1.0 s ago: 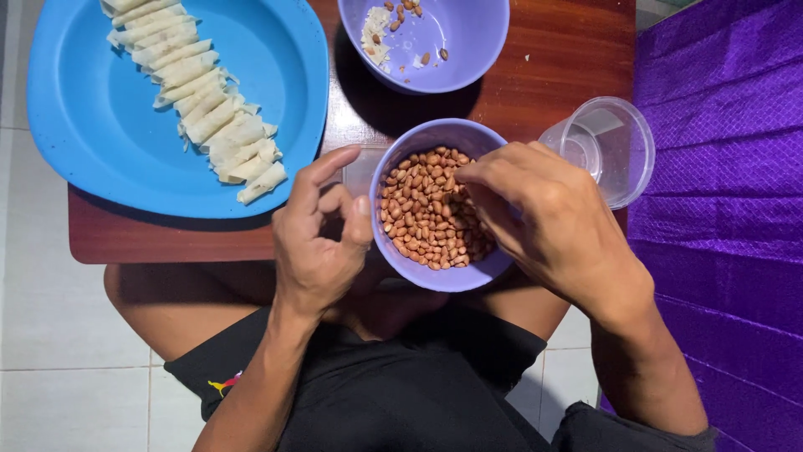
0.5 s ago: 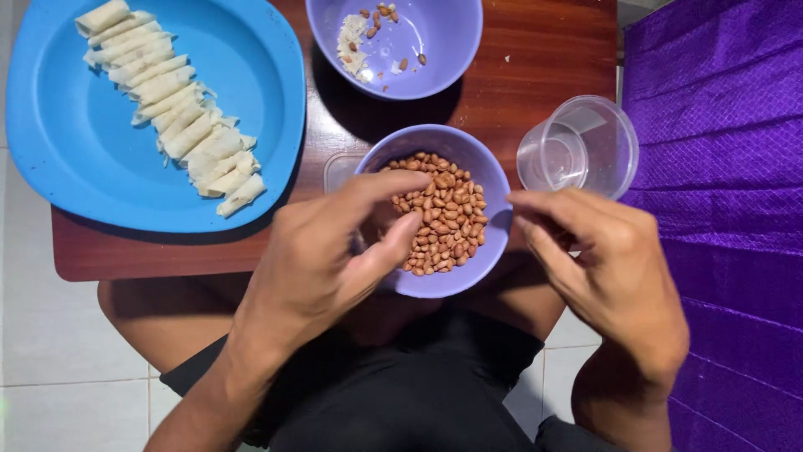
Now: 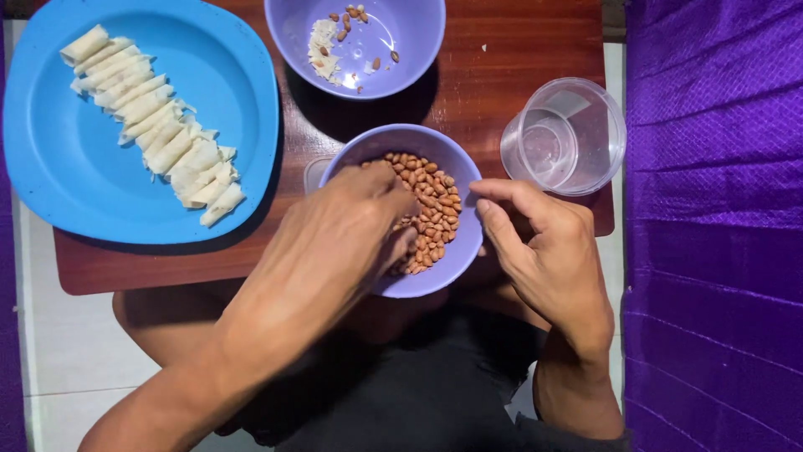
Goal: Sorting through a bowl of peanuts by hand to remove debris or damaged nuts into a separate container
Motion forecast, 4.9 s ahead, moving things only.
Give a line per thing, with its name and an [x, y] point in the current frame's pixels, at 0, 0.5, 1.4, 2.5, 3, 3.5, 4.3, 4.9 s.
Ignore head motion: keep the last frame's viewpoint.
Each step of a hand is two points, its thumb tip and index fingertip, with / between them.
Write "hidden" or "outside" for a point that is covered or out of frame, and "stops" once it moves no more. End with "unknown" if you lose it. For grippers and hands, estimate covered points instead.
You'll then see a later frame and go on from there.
purple bowl with food scraps and a few peanuts: [355, 30] [355, 30] [355, 30] [355, 30] [355, 30] [355, 30] [380, 14] outside
left hand: [402, 234]/[397, 228] [439, 181]/[419, 196] [419, 223]/[427, 234] [319, 203]/[331, 150] [332, 197]/[336, 162] [424, 136]/[432, 93] [304, 11]/outside [456, 37]/outside
right hand: [484, 204]/[474, 186] [487, 202]/[479, 182] [432, 229]/[430, 215] [390, 205]/[381, 185] [408, 213]/[385, 181] [568, 110]/[561, 96] [480, 14]/outside [744, 24]/outside

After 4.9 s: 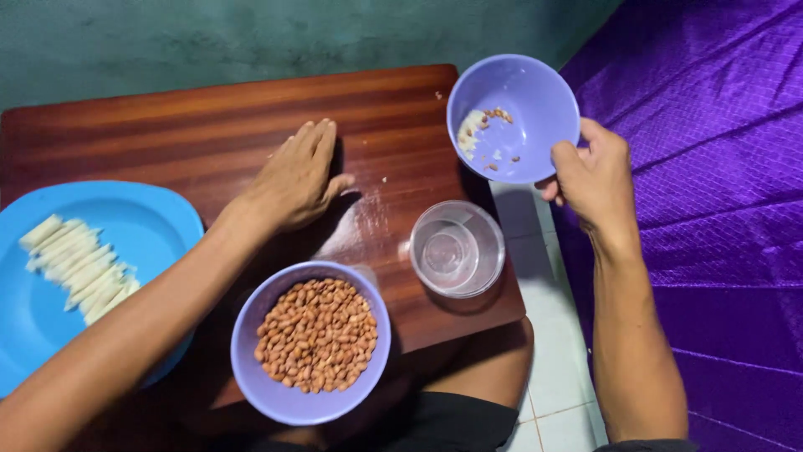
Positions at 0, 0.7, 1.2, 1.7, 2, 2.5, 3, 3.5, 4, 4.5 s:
purple bowl with food scraps and a few peanuts: [513, 119] [534, 147] [513, 149] [511, 156] [515, 157] [513, 157] [514, 154] [530, 156] [553, 153] [415, 135]
left hand: [352, 177]/[333, 126] [456, 148]/[430, 96] [530, 163]/[537, 128] [489, 168]/[474, 101] [542, 155]/[555, 114] [486, 160]/[502, 129] [487, 124]/[498, 90] [475, 170]/[488, 100] [471, 102]/[449, 96] [292, 142]/[299, 135]
right hand: [559, 150]/[552, 126] [567, 174]/[568, 162] [540, 170]/[540, 158] [543, 177]/[536, 173] [542, 177]/[540, 177] [543, 181]/[538, 172] [542, 179]/[539, 169] [562, 181]/[555, 175] [583, 181]/[579, 177] [464, 155]/[451, 142]

